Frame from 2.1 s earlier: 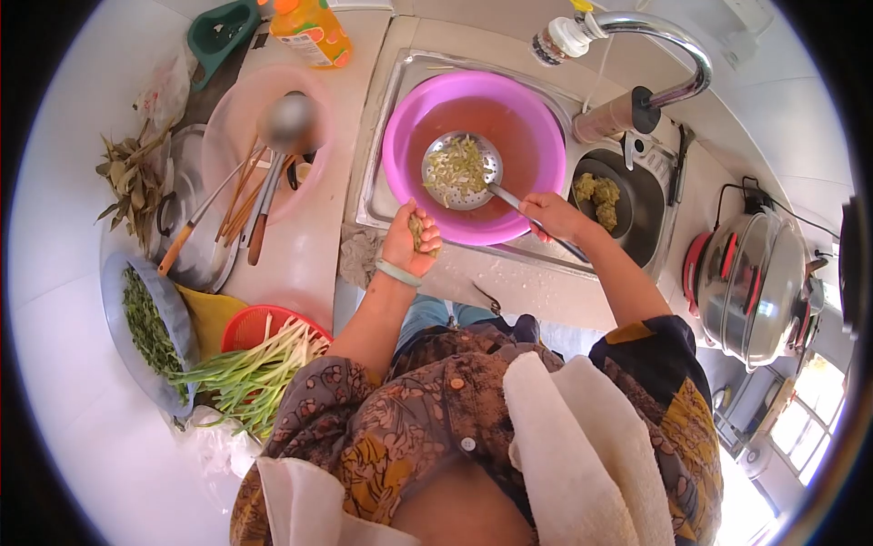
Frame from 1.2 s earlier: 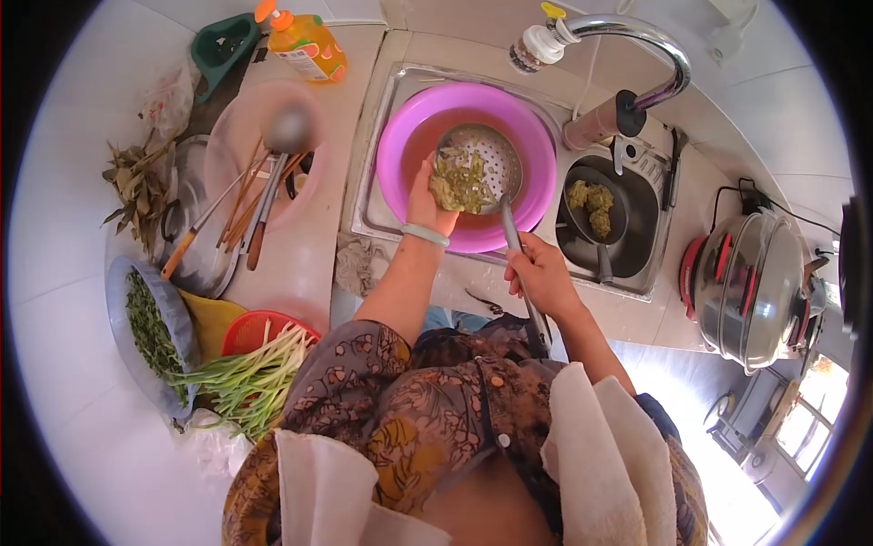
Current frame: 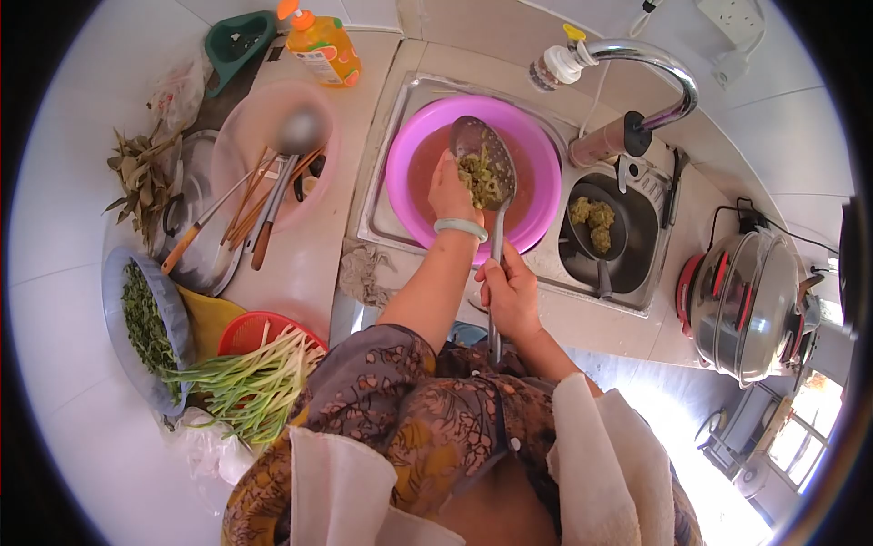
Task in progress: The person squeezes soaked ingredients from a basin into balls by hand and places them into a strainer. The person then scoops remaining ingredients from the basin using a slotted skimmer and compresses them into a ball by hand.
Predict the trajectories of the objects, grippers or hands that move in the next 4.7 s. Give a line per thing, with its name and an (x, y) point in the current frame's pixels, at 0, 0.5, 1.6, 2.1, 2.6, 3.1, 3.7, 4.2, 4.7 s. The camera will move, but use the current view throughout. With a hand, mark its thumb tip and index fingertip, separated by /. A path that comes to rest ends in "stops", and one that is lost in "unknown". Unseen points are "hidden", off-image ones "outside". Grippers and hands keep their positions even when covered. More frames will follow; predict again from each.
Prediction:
metal slotted skimmer: (501, 195) (494, 187) (510, 179) (505, 188) (516, 187) (499, 191) (525, 189) (551, 189) (529, 185)
handful of soaked greens: (473, 179) (459, 162) (471, 154) (468, 161) (489, 171) (486, 197) (478, 189) (441, 198) (448, 211)
left hand: (452, 155)/(452, 147) (470, 149)/(446, 140) (497, 153)/(460, 133) (449, 134)/(463, 128) (478, 148)/(480, 134) (495, 160)/(492, 147) (481, 166)/(484, 156) (446, 170)/(442, 164) (451, 178)/(449, 180)
right hand: (490, 264)/(489, 233) (483, 263)/(480, 233) (501, 243)/(494, 219) (485, 266)/(498, 227) (495, 264)/(507, 226) (494, 268)/(508, 227) (514, 269)/(523, 231) (544, 239)/(552, 218) (519, 213)/(517, 209)

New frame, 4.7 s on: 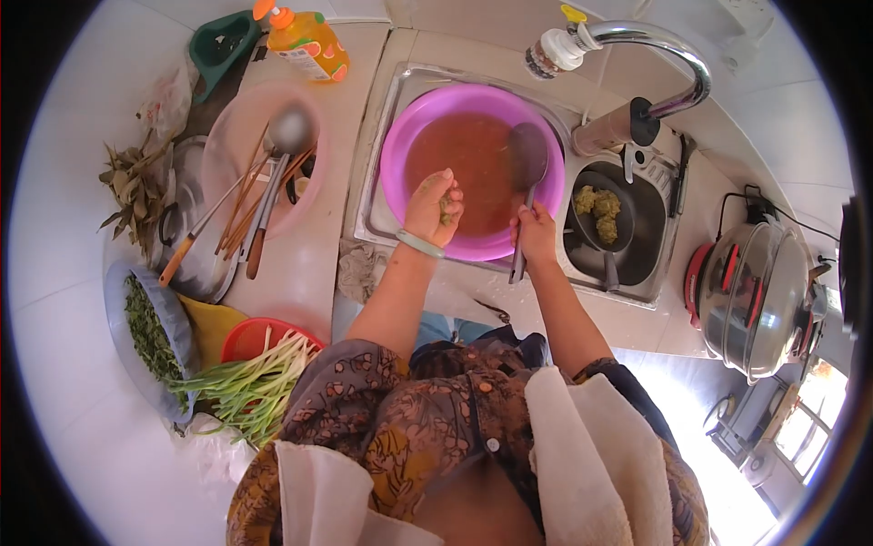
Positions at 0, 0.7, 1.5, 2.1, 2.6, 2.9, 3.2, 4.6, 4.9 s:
metal slotted skimmer: (531, 177) (473, 162) (465, 170) (444, 180) (468, 167) (484, 164) (487, 166) (512, 196) (481, 202)
handful of soaked greens: (445, 209) (416, 213) (416, 209) (415, 214) (416, 214) (419, 214) (421, 214) (414, 221) (403, 223)
left hand: (446, 174)/(444, 176) (407, 180)/(416, 186) (408, 177)/(416, 184) (406, 180)/(414, 188) (407, 181)/(415, 189) (410, 182)/(418, 190) (413, 182)/(421, 191) (403, 187)/(410, 196) (394, 191)/(400, 199)
right hand: (521, 207)/(518, 203) (479, 196)/(472, 194) (478, 207)/(468, 209) (464, 213)/(450, 219) (486, 192)/(480, 203) (494, 193)/(489, 204) (497, 197)/(491, 211) (547, 220)/(549, 216) (513, 221)/(517, 225)

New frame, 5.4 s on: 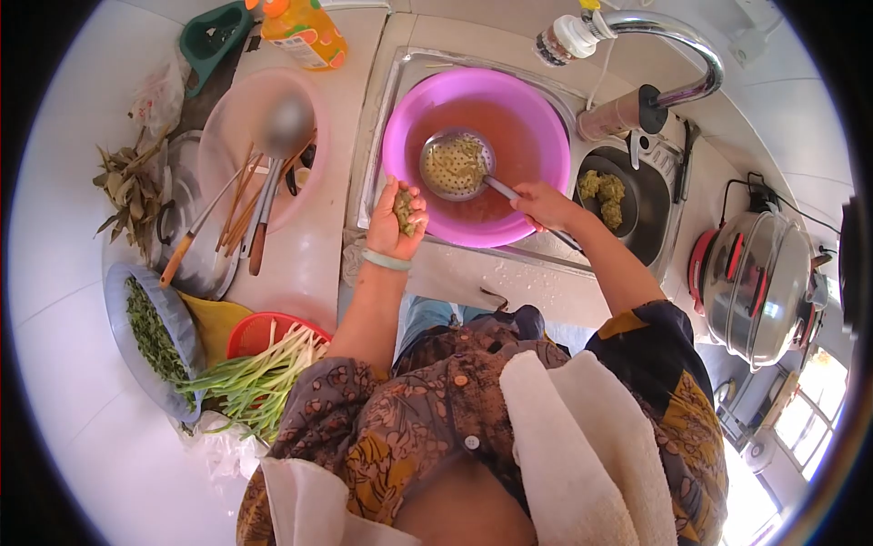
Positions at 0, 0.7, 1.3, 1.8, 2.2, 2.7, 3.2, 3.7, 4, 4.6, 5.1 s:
metal slotted skimmer: (476, 175) (501, 168) (493, 183) (496, 189) (497, 184) (495, 174) (492, 180) (487, 171) (488, 171) (530, 172) (519, 198)
handful of soaked greens: (404, 210) (423, 194) (447, 171) (456, 158) (469, 162) (454, 173) (472, 164) (459, 162) (460, 167) (447, 170) (446, 175)
left hand: (389, 179)/(402, 188) (410, 166)/(418, 164) (432, 142)/(436, 139) (468, 139)/(468, 136) (484, 148)/(484, 148) (443, 151)/(444, 149) (455, 138)/(469, 136) (442, 131)/(452, 125) (443, 138)/(454, 135) (428, 147)/(440, 137) (438, 141)/(449, 139)
right hand: (514, 203)/(514, 208) (529, 231)/(522, 213) (511, 246)/(506, 227) (509, 250)/(507, 233) (509, 243)/(504, 225) (510, 236)/(500, 214) (501, 240)/(501, 215) (500, 251)/(507, 214) (502, 248)/(508, 213) (546, 249)/(542, 219) (573, 260)/(548, 248)

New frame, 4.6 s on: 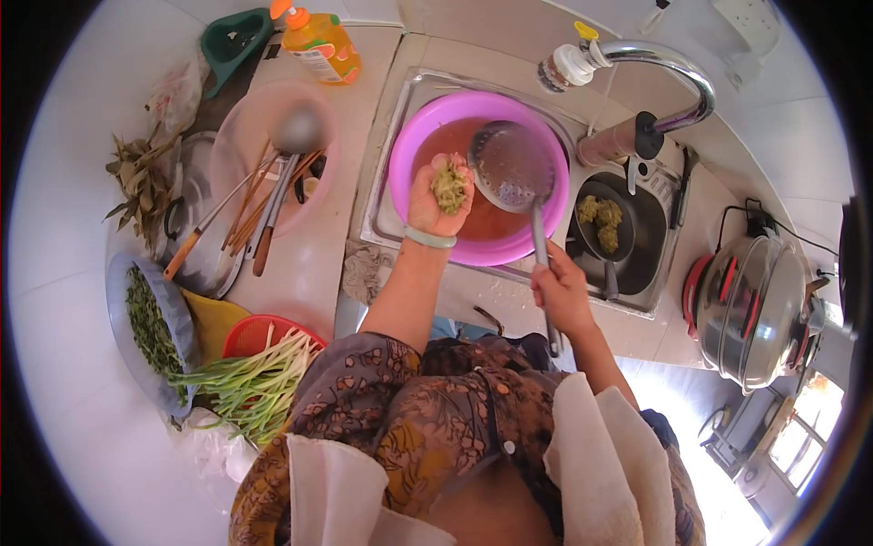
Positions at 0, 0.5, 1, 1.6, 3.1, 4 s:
metal slotted skimmer: (528, 194) (516, 218) (513, 217) (518, 217) (540, 202) (569, 191)
handful of soaked greens: (449, 188) (448, 193) (449, 195) hidden (462, 177) (444, 204)
left hand: (432, 165)/(444, 157) (442, 160)/(453, 158) (440, 155)/(457, 159) (441, 148)/(462, 163) (490, 171)/(485, 174) (430, 162)/(439, 183)
right hand: (539, 268)/(537, 239) (565, 278)/(541, 266) (538, 286)/(526, 267) (546, 280)/(532, 265) (555, 277)/(550, 254) (567, 258)/(574, 225)

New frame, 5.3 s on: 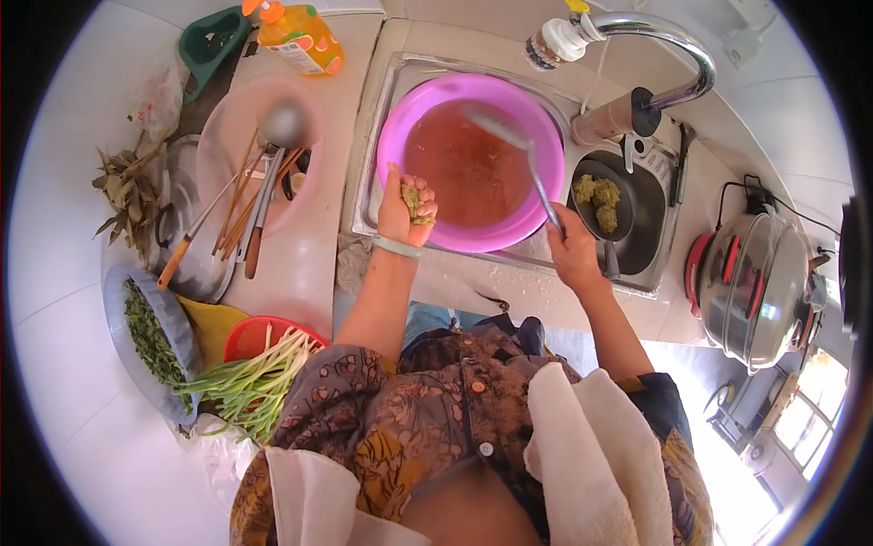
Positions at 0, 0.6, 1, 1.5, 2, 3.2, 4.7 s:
metal slotted skimmer: (521, 143) (514, 173) (486, 156) (452, 166) (450, 168) (468, 182) (533, 144)
handful of soaked greens: (415, 203) (409, 199) (403, 203) (396, 204) (401, 204) (406, 206) (392, 207)
left hand: (389, 166)/(407, 183) (388, 174)/(405, 184) (384, 176)/(399, 185) (379, 178)/(393, 187) (382, 178)/(396, 186) (386, 180)/(401, 187) (373, 182)/(386, 188)
right hand: (550, 227)/(552, 207) (518, 221)/(513, 219) (497, 202)/(489, 199) (476, 216)/(469, 210) (479, 222)/(472, 216) (526, 248)/(510, 238) (583, 192)/(585, 179)

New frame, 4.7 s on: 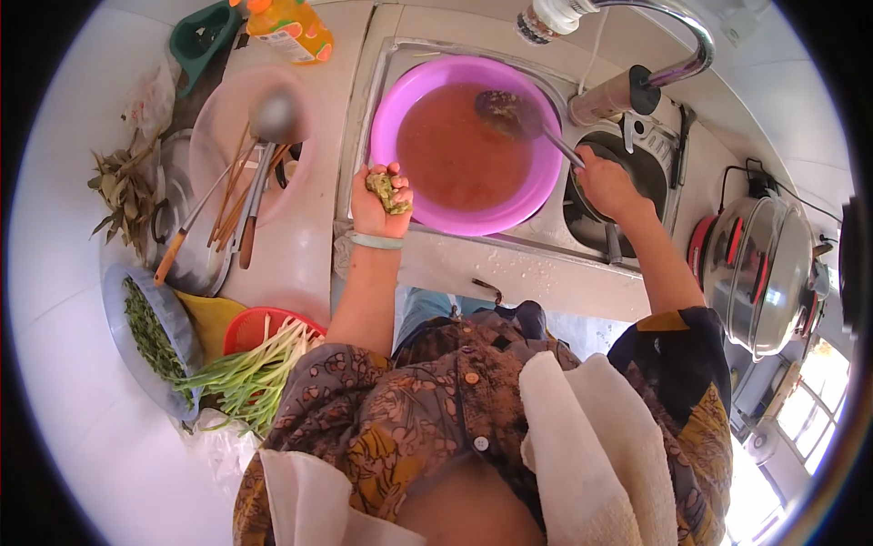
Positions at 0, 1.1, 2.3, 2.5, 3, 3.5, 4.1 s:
metal slotted skimmer: (529, 124) (478, 181) (523, 140) (501, 160) (495, 138) (540, 109) (496, 158)
handful of soaked greens: (386, 191) (375, 199) (404, 194) (400, 193) (398, 189) (395, 188) (389, 194)
left hand: (366, 166)/(379, 172) (355, 175)/(367, 179) (385, 166)/(396, 174) (382, 166)/(393, 174) (382, 164)/(393, 171) (377, 163)/(389, 170) (373, 167)/(383, 175)
right hand: (583, 172)/(584, 159) (546, 204)/(535, 197) (563, 201)/(562, 177) (544, 214)/(540, 196) (550, 210)/(543, 188) (574, 187)/(576, 163) (539, 215)/(537, 194)

